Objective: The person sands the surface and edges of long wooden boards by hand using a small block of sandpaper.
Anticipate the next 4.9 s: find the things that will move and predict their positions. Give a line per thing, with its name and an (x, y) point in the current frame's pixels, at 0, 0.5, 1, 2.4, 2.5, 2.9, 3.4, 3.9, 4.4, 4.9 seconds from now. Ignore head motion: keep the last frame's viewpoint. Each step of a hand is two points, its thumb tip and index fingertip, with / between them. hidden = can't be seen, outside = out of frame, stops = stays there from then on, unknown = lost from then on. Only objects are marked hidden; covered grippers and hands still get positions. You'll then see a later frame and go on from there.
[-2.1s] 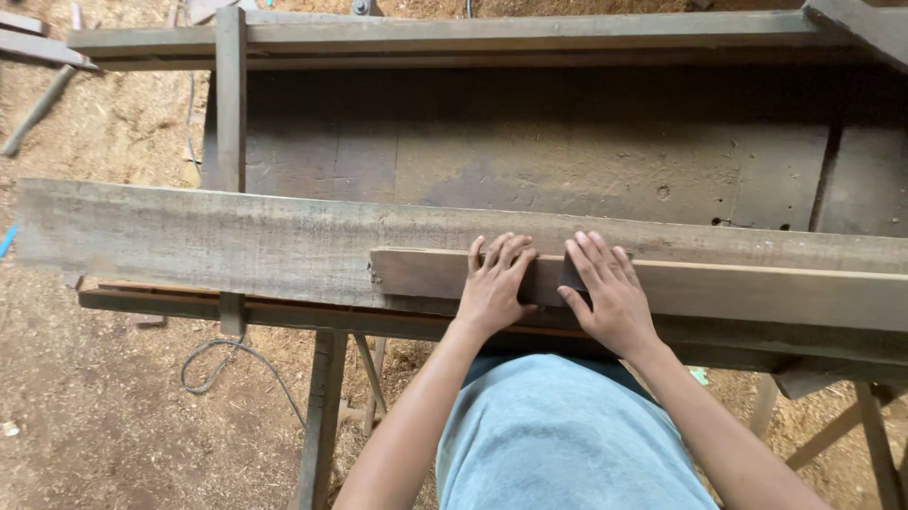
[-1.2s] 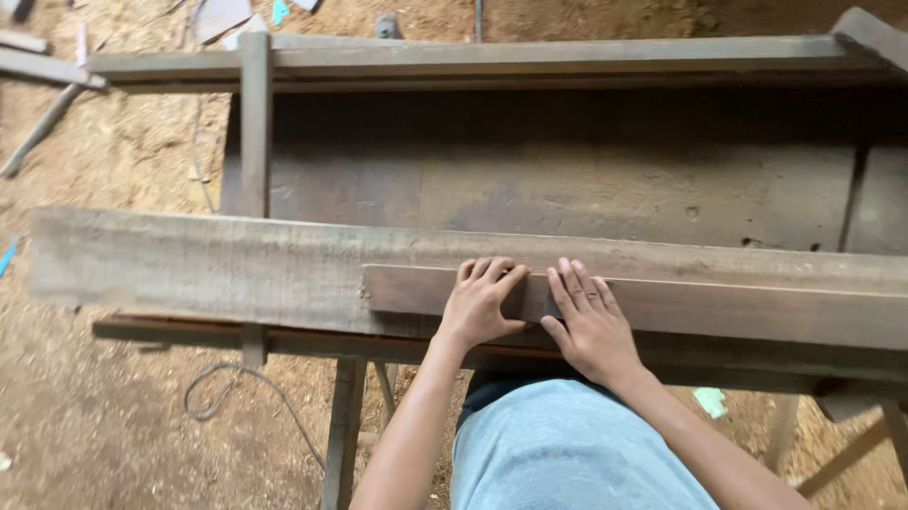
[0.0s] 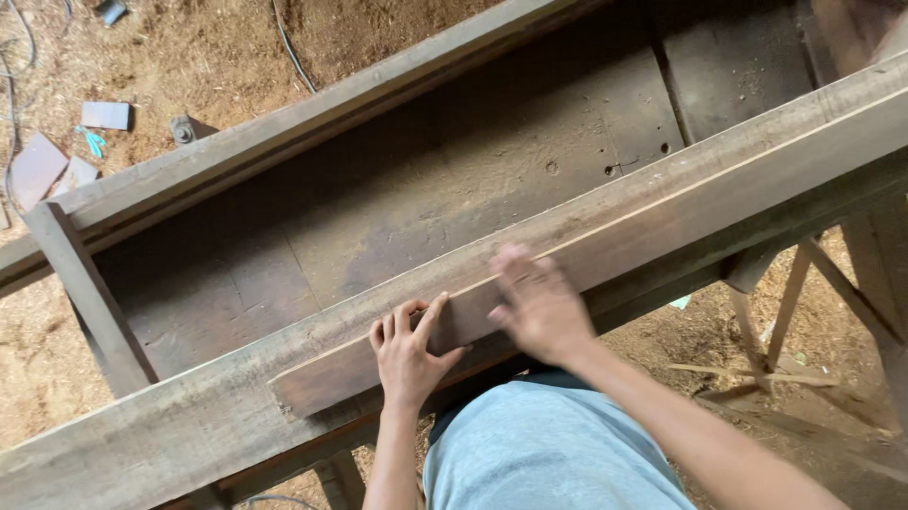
small dark sandpaper piece: (516, 286) (554, 273) (554, 271) (563, 256) (538, 261) (535, 273) (607, 221) (557, 246) (599, 230) (626, 225)
long narrow brown wooden board: (617, 245) (619, 246) (604, 253) (605, 249) (600, 253) (606, 253) (639, 236) (640, 235) (653, 228) (651, 234)
left hand: (462, 354)/(442, 297) (463, 317)/(442, 287) (473, 298)/(467, 288) (474, 295)/(469, 288) (474, 296)/(469, 289) (490, 290)/(484, 274) (528, 270)/(512, 261) (512, 272)/(510, 263) (555, 289)/(529, 255) (571, 302)/(548, 248)
right hand: (494, 307)/(502, 249) (509, 300)/(528, 246) (537, 297)/(548, 268) (539, 262)/(549, 270) (528, 269)/(541, 276) (534, 268)/(549, 279) (570, 246)/(575, 254) (561, 243)/(563, 247) (590, 232)/(582, 240) (593, 239)/(591, 241)

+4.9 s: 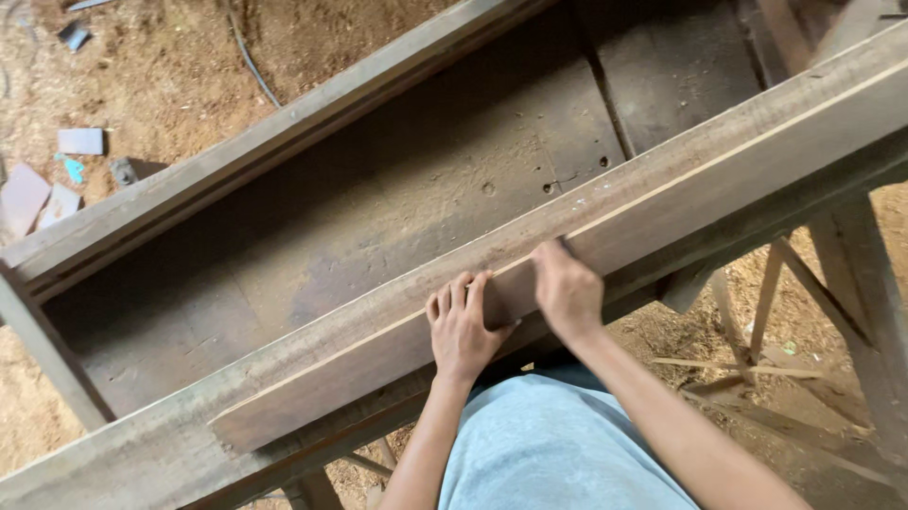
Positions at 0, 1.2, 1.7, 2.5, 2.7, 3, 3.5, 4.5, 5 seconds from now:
small dark sandpaper piece: (558, 248) (534, 268) (550, 261) (569, 262) (575, 246) (607, 222) (563, 255) (611, 230) (604, 235)
long narrow brown wooden board: (585, 255) (569, 263) (563, 273) (559, 273) (561, 269) (565, 270) (585, 262) (564, 274) (561, 273)
left hand: (510, 325)/(482, 274) (508, 326)/(485, 272) (488, 319)/(468, 284) (515, 287)/(511, 266) (524, 287)/(516, 261) (537, 276)/(524, 253) (526, 263)/(519, 262) (533, 262)/(529, 260) (537, 264)/(531, 257)
right hand: (525, 264)/(525, 265) (522, 275)/(522, 273) (532, 268)/(535, 276) (564, 261)/(560, 264) (570, 250)/(566, 252) (576, 238)/(573, 242) (573, 254)/(567, 258) (589, 256)/(594, 260) (596, 250)/(589, 250)

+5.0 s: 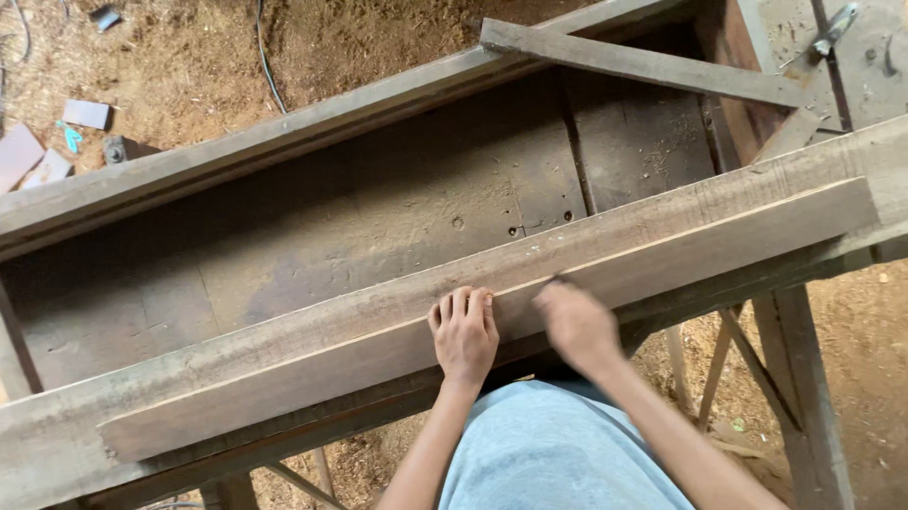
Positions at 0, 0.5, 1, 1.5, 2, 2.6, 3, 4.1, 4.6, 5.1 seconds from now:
small dark sandpaper piece: (556, 283) (536, 290) (606, 251) (527, 294) (582, 263) (565, 272) (558, 274) (627, 258) (667, 240) (724, 220)
long narrow brown wooden board: (511, 313) (505, 316) (508, 312) (514, 312) (516, 310) (517, 310) (531, 307) (526, 313) (490, 318) (500, 318)
left hand: (489, 300)/(485, 294) (488, 299)/(483, 294) (508, 319)/(494, 289) (515, 341)/(496, 285) (511, 344)/(499, 290) (513, 337)/(497, 288) (523, 291)/(511, 275) (585, 277)/(578, 258) stops
right hand: (546, 297)/(541, 295) (539, 299)/(538, 301) (576, 266)/(577, 280) (545, 287)/(537, 291) (568, 274)/(564, 277) (566, 281)/(563, 282) (562, 278)/(561, 283) (635, 256)/(624, 259) (644, 247)/(643, 272) (687, 220)/(678, 236)

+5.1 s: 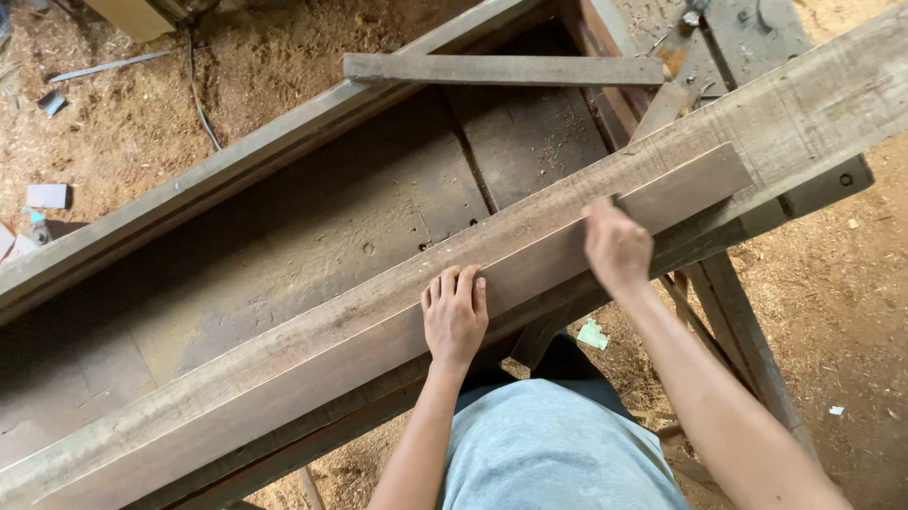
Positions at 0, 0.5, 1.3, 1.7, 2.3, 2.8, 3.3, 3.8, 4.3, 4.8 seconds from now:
small dark sandpaper piece: (610, 205) (548, 256) (605, 219) (612, 219) (676, 177) (622, 207) (655, 197) (657, 183) (647, 183) (681, 163)
long narrow brown wooden board: (409, 337) (416, 331) (448, 314) stops
left hand: (481, 282)/(475, 269) (506, 272)/(502, 246) (560, 241)/(548, 229) (566, 240)/(560, 225) (565, 241)/(562, 228) (562, 240)/(561, 227) (574, 237)/(563, 224) (593, 236)/(584, 217) (599, 231)/(591, 208) (610, 235)/(594, 207)
right hand: (574, 212)/(574, 227) (555, 256)/(555, 259) (604, 224)/(601, 229) (619, 223)/(612, 230) (648, 186)/(646, 204) (631, 201)/(630, 214) (635, 197)/(631, 209) (638, 204)/(635, 211) (639, 185)/(632, 201) (658, 173)/(652, 189)

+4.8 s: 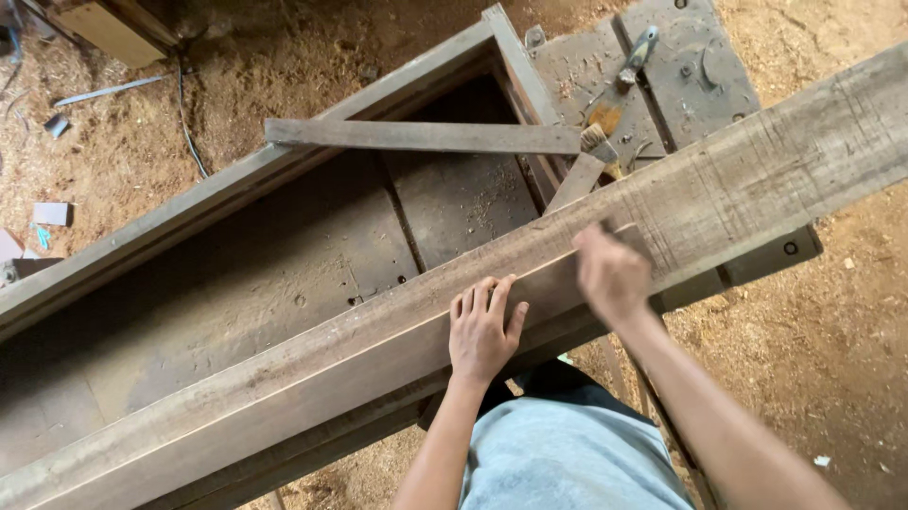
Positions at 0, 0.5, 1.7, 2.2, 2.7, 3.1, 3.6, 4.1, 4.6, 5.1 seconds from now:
small dark sandpaper piece: (603, 231) (568, 260) (612, 235) (615, 234) (575, 274) (594, 235) (575, 206) (603, 227) (593, 246) (670, 217)
long narrow brown wooden board: (352, 380) (358, 374) (357, 374) (354, 378) (361, 376) (350, 367) (324, 363) (349, 371) (371, 363) (397, 358)
left hand: (523, 304)/(509, 275) (516, 299)/(507, 275) (530, 317)/(526, 282) (552, 319)/(526, 275) (541, 324)/(528, 271) (545, 307)/(524, 261) (531, 293)/(506, 261) (548, 313)/(528, 291) (549, 315)/(532, 288) (538, 315)/(529, 282)
right hand: (577, 241)/(577, 254) (556, 257)/(555, 269) (585, 246)/(586, 254) (586, 250)/(588, 257) (567, 276)/(573, 281) (574, 243)/(581, 235) (554, 201)/(569, 202) (577, 242)/(583, 250) (588, 243)/(592, 255) (623, 230)/(621, 241)

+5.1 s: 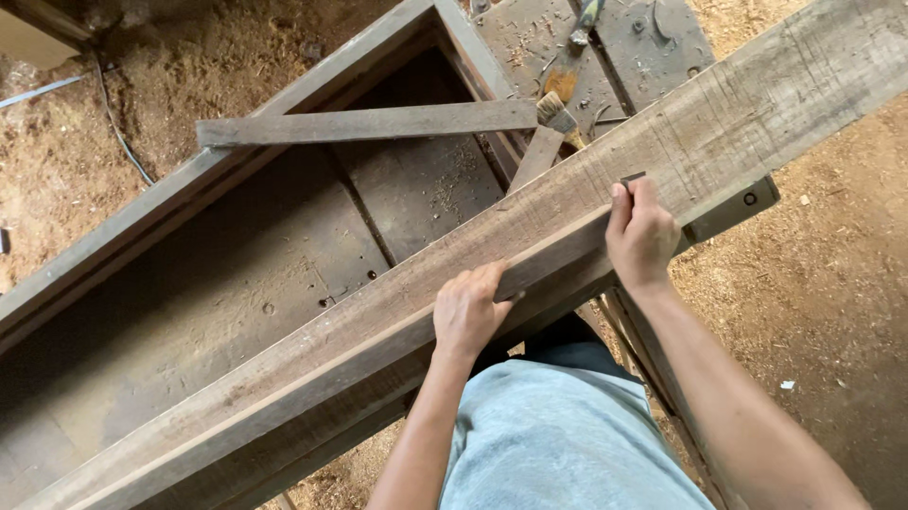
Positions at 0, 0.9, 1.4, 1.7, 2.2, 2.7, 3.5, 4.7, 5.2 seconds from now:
small dark sandpaper piece: (633, 184) (537, 237) (591, 218) (550, 239) (612, 197) (542, 239) (582, 213) (614, 224) (622, 214)
long narrow brown wooden board: (376, 357) (350, 364) (352, 370) (350, 367) (342, 375) (340, 373) (350, 367) (367, 351) (375, 349)
left hand: (513, 296)/(500, 263) (522, 291)/(508, 261) (523, 297)/(507, 265) (523, 293)/(508, 264) (524, 291)/(508, 263) (525, 290)/(512, 260) (543, 295)/(525, 246) (533, 290)/(530, 245) (534, 286)/(529, 245)
right hand: (588, 202)/(588, 212) (533, 242)/(542, 245) (562, 227)/(562, 228) (542, 240)/(547, 244) (574, 206)/(582, 226) (538, 242)/(550, 245) (560, 215)/(565, 225) (573, 285)/(587, 228) (570, 273)/(591, 215)

